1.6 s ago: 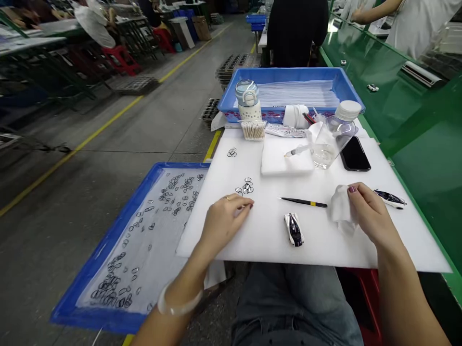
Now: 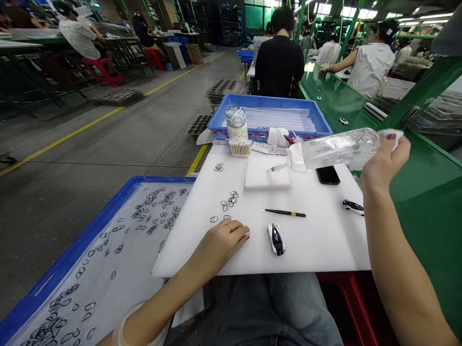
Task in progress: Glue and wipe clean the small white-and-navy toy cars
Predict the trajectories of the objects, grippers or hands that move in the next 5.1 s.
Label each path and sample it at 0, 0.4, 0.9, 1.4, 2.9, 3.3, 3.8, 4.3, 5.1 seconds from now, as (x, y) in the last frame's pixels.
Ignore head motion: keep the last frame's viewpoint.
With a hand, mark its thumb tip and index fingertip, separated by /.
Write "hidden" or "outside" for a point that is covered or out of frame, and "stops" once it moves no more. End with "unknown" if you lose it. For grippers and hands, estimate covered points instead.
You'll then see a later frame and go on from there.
white wiping cloth: (390, 137) (322, 134) (271, 233) (270, 243) (288, 238) (292, 245) (298, 247) (312, 228) (312, 228)
clear plastic bottle with white cap: (343, 149) (307, 159) (308, 155) stops
left hand: (243, 234)/(249, 235) (272, 237)/(274, 235) (263, 235)/(264, 232) (267, 234)/(266, 233) (272, 246)/(274, 230) (273, 241)/(277, 230) stops
right hand: (383, 134)/(378, 135) (315, 128)/(318, 129) (274, 237)/(269, 236) (274, 244)/(271, 247) (286, 238)/(284, 237) (293, 247)/(286, 241) (298, 249)/(291, 242) (292, 249)/(286, 244) (290, 250)/(285, 242)

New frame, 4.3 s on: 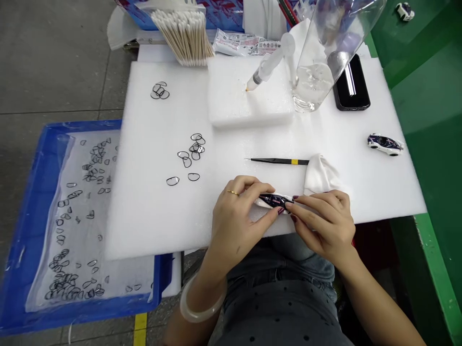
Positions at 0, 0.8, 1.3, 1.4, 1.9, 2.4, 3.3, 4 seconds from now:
white-and-navy toy car: (274, 202) (274, 201) (274, 202) (273, 203) (438, 163) outside stops
white-and-navy toy car: (385, 144) (385, 144) (385, 144) (385, 144) (385, 144) (388, 139) (272, 205) (276, 191)
glue syringe: (269, 65) (269, 65) (269, 65) (269, 65) (269, 65) (269, 65) (298, 74) (341, 162)
left hand: (274, 203)/(274, 192) (273, 203)/(274, 192) (270, 203)/(273, 190) (273, 206)/(274, 188) (240, 198)/(251, 193) (257, 201)/(261, 191) (277, 213)/(277, 188) (288, 196)/(276, 184)
right hand: (295, 212)/(288, 206) (292, 212)/(286, 204) (293, 213)/(286, 204) (294, 211)/(286, 203) (409, 173)/(444, 149) (376, 149)/(389, 117) (279, 76)/(264, 77) unknown

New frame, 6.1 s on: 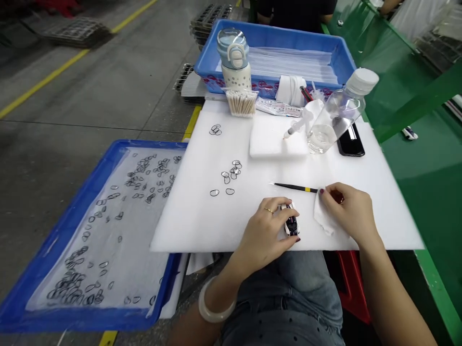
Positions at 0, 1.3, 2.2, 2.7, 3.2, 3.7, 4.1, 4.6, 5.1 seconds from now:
white wiping cloth: (325, 211) hidden (355, 233) (298, 225) (294, 223) (318, 217) (305, 221) (303, 219) (310, 223)
small clear black-rimmed window piece: hidden (238, 170) (261, 208) (280, 225) (282, 226) (279, 224) (293, 225) hidden hidden
left hand: (294, 239)/(299, 219) (236, 175)/(238, 176) (262, 210)/(264, 204) (278, 225)/(278, 219) (281, 228)/(278, 222) (280, 227)/(279, 221) (291, 228)/(294, 220) (286, 224)/(289, 213) (292, 233)/(298, 209)

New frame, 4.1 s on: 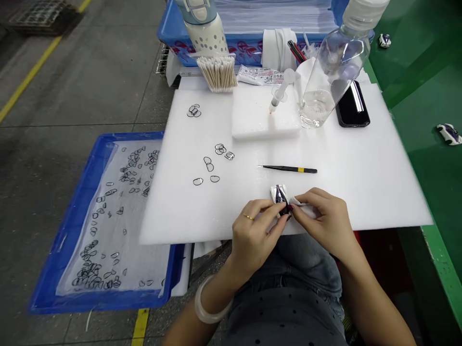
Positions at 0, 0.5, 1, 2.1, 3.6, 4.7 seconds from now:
white-and-navy toy car: (281, 200) (281, 201) (283, 203) (278, 204) outside outside
white-and-navy toy car: (449, 134) (449, 134) (449, 134) (449, 134) (265, 213) (277, 200)
glue syringe: (281, 91) (281, 91) (281, 91) (281, 91) (281, 91) (321, 179)
white wiping cloth: (299, 204) (296, 202) (304, 207) (330, 163) stops
left hand: (283, 212)/(286, 204) (278, 209)/(280, 196) (286, 217)/(290, 192) (253, 204)/(263, 193) (271, 223)/(270, 197) (278, 206)/(278, 195)
right hand: (293, 204)/(290, 204) (292, 204)/(291, 206) (304, 208)/(299, 207) (284, 208)/(280, 183) (276, 127)/(283, 116) (361, 149)/(319, 201)

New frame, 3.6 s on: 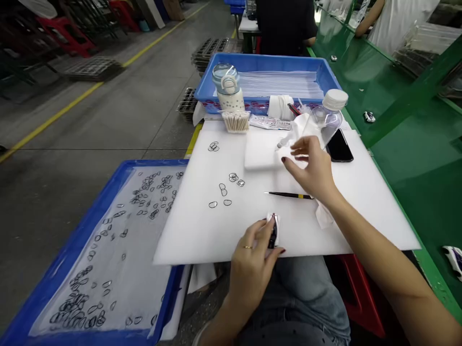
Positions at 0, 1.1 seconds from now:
white-and-navy toy car: (272, 232) (280, 222)
glue syringe: (287, 140) (313, 204)
left hand: (275, 244)/(275, 219) (282, 228)/(281, 218)
right hand: (279, 164)/(285, 156) (332, 186)/(313, 220)

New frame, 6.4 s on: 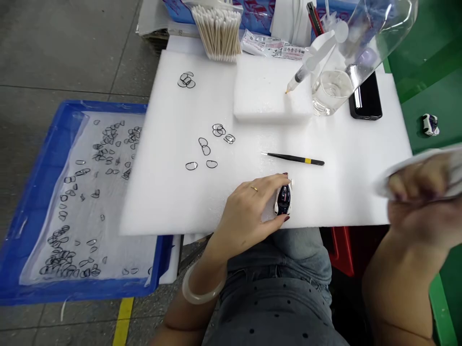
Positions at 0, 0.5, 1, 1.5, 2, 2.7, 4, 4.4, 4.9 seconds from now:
white wiping cloth: hidden (302, 203) outside (461, 88) outside outside (319, 194) (301, 192) (300, 192)
clear plastic bottle with white cap: (361, 53) (361, 53) (370, 46) outside outside (382, 59) stops
small clear black-rimmed window piece: hidden hidden hidden hidden hidden (275, 199) (277, 196) (286, 196) hidden
left hand: (283, 212)/(290, 182) (282, 211)/(289, 183) (279, 212)/(291, 187) (290, 213)/(291, 183) (227, 134)/(235, 144) (274, 200)/(276, 193) (274, 200)/(278, 193) (283, 198)/(287, 189) (278, 195)/(283, 182)

